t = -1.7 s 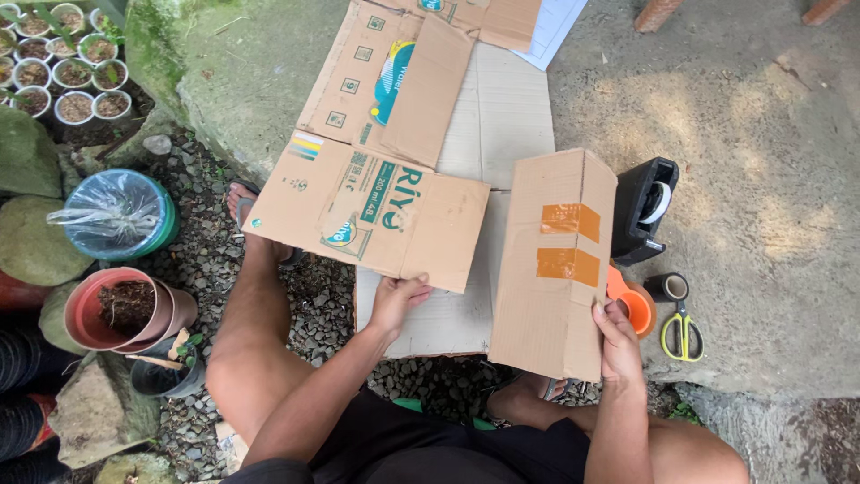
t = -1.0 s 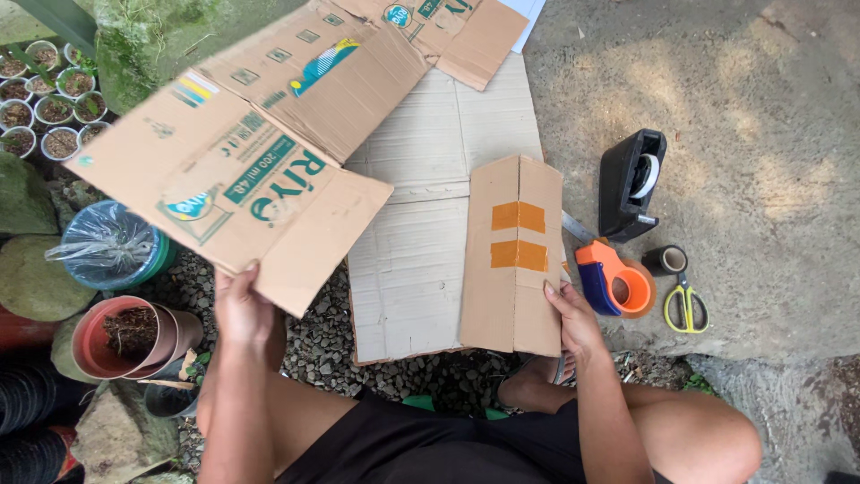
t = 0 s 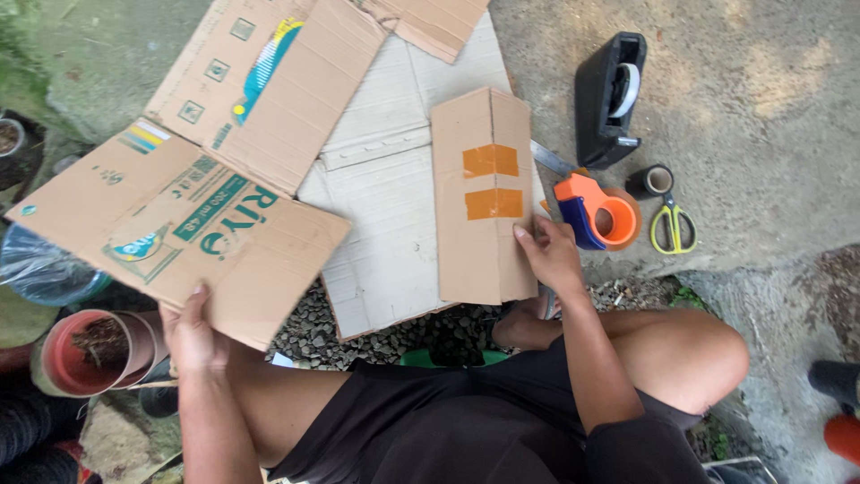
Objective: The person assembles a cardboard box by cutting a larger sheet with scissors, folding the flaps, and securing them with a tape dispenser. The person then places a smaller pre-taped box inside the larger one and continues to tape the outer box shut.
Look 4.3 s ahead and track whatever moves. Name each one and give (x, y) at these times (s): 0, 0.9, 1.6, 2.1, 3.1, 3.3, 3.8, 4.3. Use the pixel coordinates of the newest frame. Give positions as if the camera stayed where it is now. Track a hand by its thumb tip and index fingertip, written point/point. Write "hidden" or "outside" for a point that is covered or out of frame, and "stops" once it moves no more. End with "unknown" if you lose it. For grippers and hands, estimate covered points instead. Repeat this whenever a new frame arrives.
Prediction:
large Riyo Water cardboard sheet: (242, 128) (261, 134) (257, 147) (276, 152) (259, 170) (264, 172) (264, 127) (294, 141)
yellow-handled scissors: (672, 222) (672, 222) (672, 222) (672, 222) (669, 226) (680, 229) (776, 222) (473, 261)
orange and blue tape dispenser: (597, 215) (597, 215) (588, 218) (586, 229) stops
left hand: (203, 286)/(174, 265) (177, 291)/(184, 280) (198, 301)/(173, 282) (216, 304)/(188, 284) (213, 290)/(199, 274) (213, 292)/(198, 276) (195, 274)/(179, 256) (224, 286)/(213, 262)
right hand: (516, 229)/(531, 214) (603, 208)/(611, 201) (570, 250)/(595, 244) (594, 232)/(612, 235) (659, 236)/(683, 228) (671, 237)/(683, 241) (756, 209)/(762, 209) (479, 298)/(471, 263)

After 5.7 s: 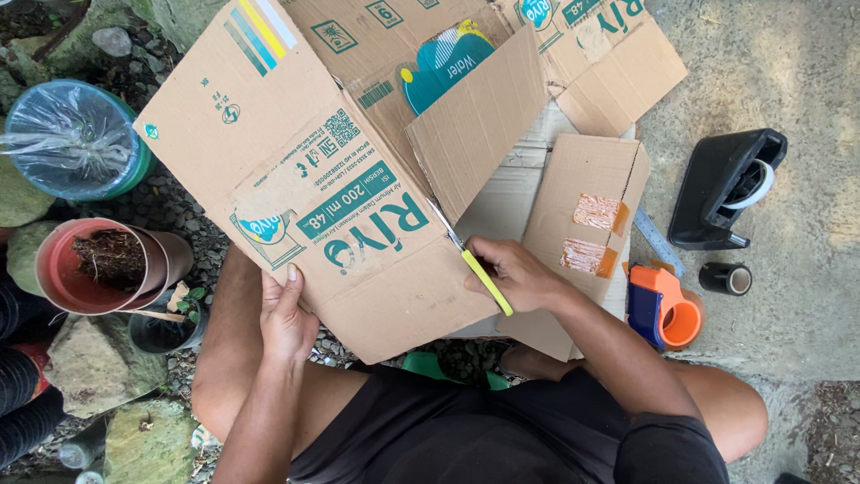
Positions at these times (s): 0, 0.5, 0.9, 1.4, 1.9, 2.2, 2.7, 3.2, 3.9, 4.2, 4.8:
large Riyo Water cardboard sheet: (396, 141) (402, 136) (409, 130) (409, 127) (405, 125) (406, 128) (411, 118) (415, 114) (418, 112) (418, 114) (424, 108)
yellow-handled scissors: (473, 262) (472, 250) (472, 236) (502, 258) (485, 229) (482, 229) (447, 209) (438, 199) (432, 193) (427, 192) (415, 176)
left hand: (293, 269)/(286, 243) (301, 268)/(293, 241) (306, 267)/(299, 240) (299, 267)/(295, 241) (293, 267)/(290, 243) (298, 269)/(295, 244) (304, 271)/(303, 247) (305, 270)/(304, 246) (308, 275)/(316, 253) stops
right hand: (460, 284)/(474, 271) (457, 260)/(473, 264) (460, 247)/(466, 249) (498, 269)/(500, 278) (474, 235)/(491, 256) (465, 229)/(488, 257) (430, 211)/(451, 236) (419, 183)/(436, 222) (411, 176)/(428, 220) (407, 186)/(416, 212) (394, 164)/(411, 203)

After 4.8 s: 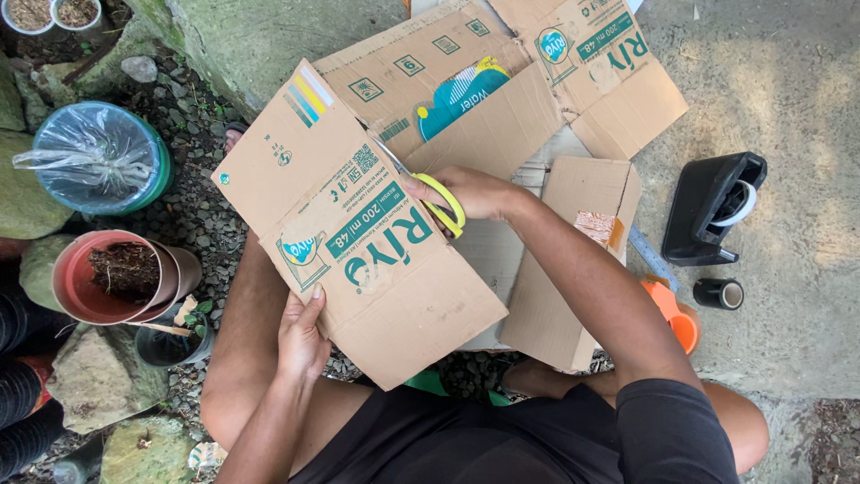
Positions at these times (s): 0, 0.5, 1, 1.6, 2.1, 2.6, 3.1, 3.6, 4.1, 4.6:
large Riyo Water cardboard sheet: (430, 132) (434, 129) (465, 101) (465, 101) (465, 101) (509, 70) (374, 49) (285, 187) (293, 196) (293, 197)
yellow-handled scissors: (423, 192) (411, 185) (478, 209) (552, 341) (548, 356) (552, 368) (538, 381) (470, 353) (423, 296) (419, 285)
Riyo cardboard offcut with colored stripes: hidden hidden (286, 211) outside outside outside outside hidden hidden hidden
left hand: (318, 289)/(320, 267) (315, 288)/(317, 269) (250, 275)/(242, 250) (342, 90)/(305, 76) (414, 162)/(361, 153) (470, 122)/(446, 94) (294, 182)/(267, 134) (171, 274)/(151, 237) (182, 254)/(170, 217) (185, 249)/(169, 215)
right hand: (404, 181)/(418, 219) (389, 176)/(397, 208) (471, 203)/(474, 234) (556, 338)/(537, 353) (553, 359)/(532, 370) (555, 365)/(535, 377) (530, 385)/(525, 389) (458, 368)/(466, 361) (402, 312)/(411, 305) (399, 301)/(414, 300)

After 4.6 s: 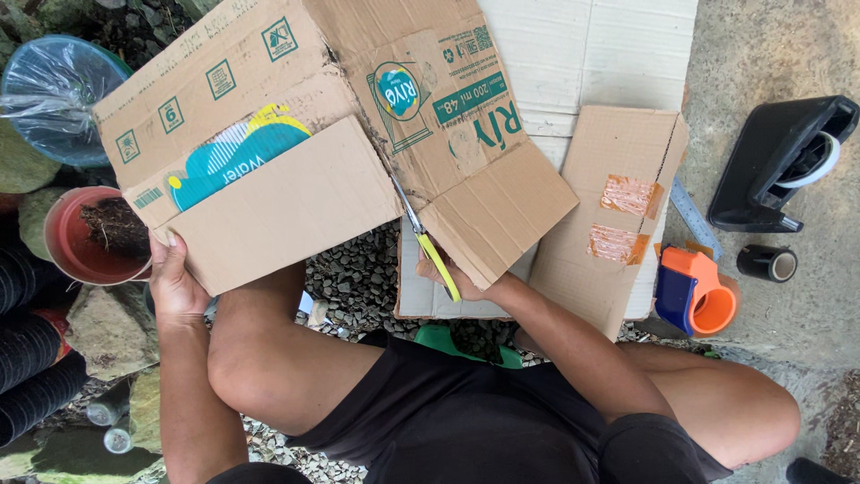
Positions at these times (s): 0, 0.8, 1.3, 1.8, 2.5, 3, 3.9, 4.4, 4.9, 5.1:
large Riyo Water cardboard sheet: (289, 148) (286, 148) (299, 148) (299, 148) (300, 141) (295, 142) (288, 141) (252, 155) (144, 122) (161, 111)
yellow-handled scissors: (427, 247) (423, 229) (421, 219) (488, 336) (418, 201) (406, 194) (386, 142) (372, 119) (482, 177) (546, 172)
left hand: (172, 210)/(154, 170) (181, 209)/(164, 168) (182, 204)/(164, 167) (176, 211)/(166, 174) (181, 214)/(170, 179) (186, 217)/(171, 178) (183, 212)/(172, 175) (171, 213)/(158, 180) (100, 246)/(56, 215) (118, 255)/(76, 220)
right hand: (405, 265)/(421, 263) (401, 238)/(404, 243) (390, 216)/(398, 233) (481, 365)/(476, 353) (403, 188)/(416, 227) (389, 190)/(409, 221) (357, 133)/(373, 168) (334, 111)/(360, 148) (464, 195)/(476, 189) (534, 190)/(534, 187)

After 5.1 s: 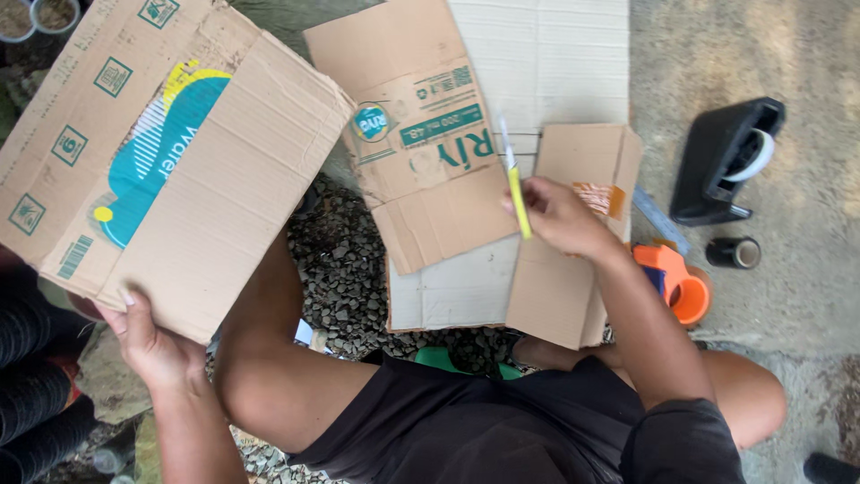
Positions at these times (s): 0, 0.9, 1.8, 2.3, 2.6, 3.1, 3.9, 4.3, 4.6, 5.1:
large Riyo Water cardboard sheet: (168, 159) (422, 183) (733, 235) (719, 231) (714, 226) (607, 204) (359, 176) (334, 156) (366, 160) (333, 147)
yellow-handled scissors: (515, 186) (588, 230) (808, 342) (792, 332) (783, 329) (703, 279) (486, 223) (581, 81) (589, 52) (564, 62)
worn Riyo cardboard offcut: (414, 132) (414, 132) (407, 132) (299, 19) outside outside stops
left hand: (129, 286)/(91, 258) (441, 308)/(434, 289) (375, 214)/(365, 213) (196, 35)/(180, 30) outside (433, 206)/(414, 183) (376, 252)/(368, 238) (335, 272)/(342, 267) (345, 273)/(345, 260) (349, 277)/(363, 287)
right hand: (505, 203)/(507, 201) (552, 257)/(565, 233) (742, 337)/(771, 332) (735, 332)/(754, 322) (729, 328)/(749, 310) (662, 284)/(674, 254) (482, 245)/(503, 228) (567, 103)/(577, 91) (560, 55)/(596, 32) (613, 167)/(670, 121)

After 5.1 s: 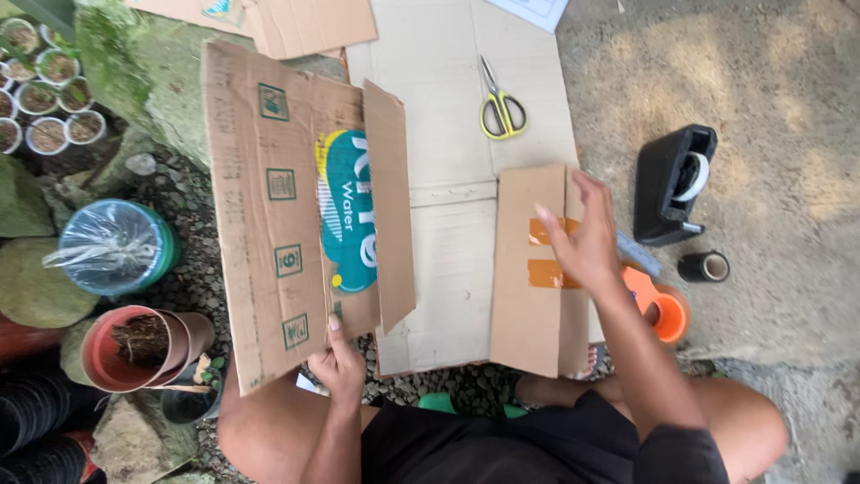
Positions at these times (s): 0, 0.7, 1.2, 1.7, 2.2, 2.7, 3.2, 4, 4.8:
large Riyo Water cardboard sheet: (312, 208) (342, 226) (342, 220) (338, 218) (338, 219) (363, 213) (381, 208) (401, 230) (401, 237)
small cardboard box with orange tape: (537, 272) (537, 272) (537, 272) (537, 272) (523, 251) (528, 266) (551, 275) (472, 217) (463, 229)
left hand: (333, 319)/(348, 328) (310, 289)/(311, 284) (341, 304)/(297, 308) (415, 316)/(403, 288) (422, 318)/(400, 281) (443, 291)/(443, 253) (465, 286)/(461, 246) (480, 350)/(475, 326) (362, 285)/(343, 264)
right hand: (534, 199)/(572, 158) (437, 255)/(459, 223) (433, 271)/(454, 236) (529, 334)/(562, 307) (554, 351)/(542, 337) (557, 357)/(545, 339) (582, 379)/(582, 356) (510, 295)/(503, 276) (491, 329)/(499, 272)

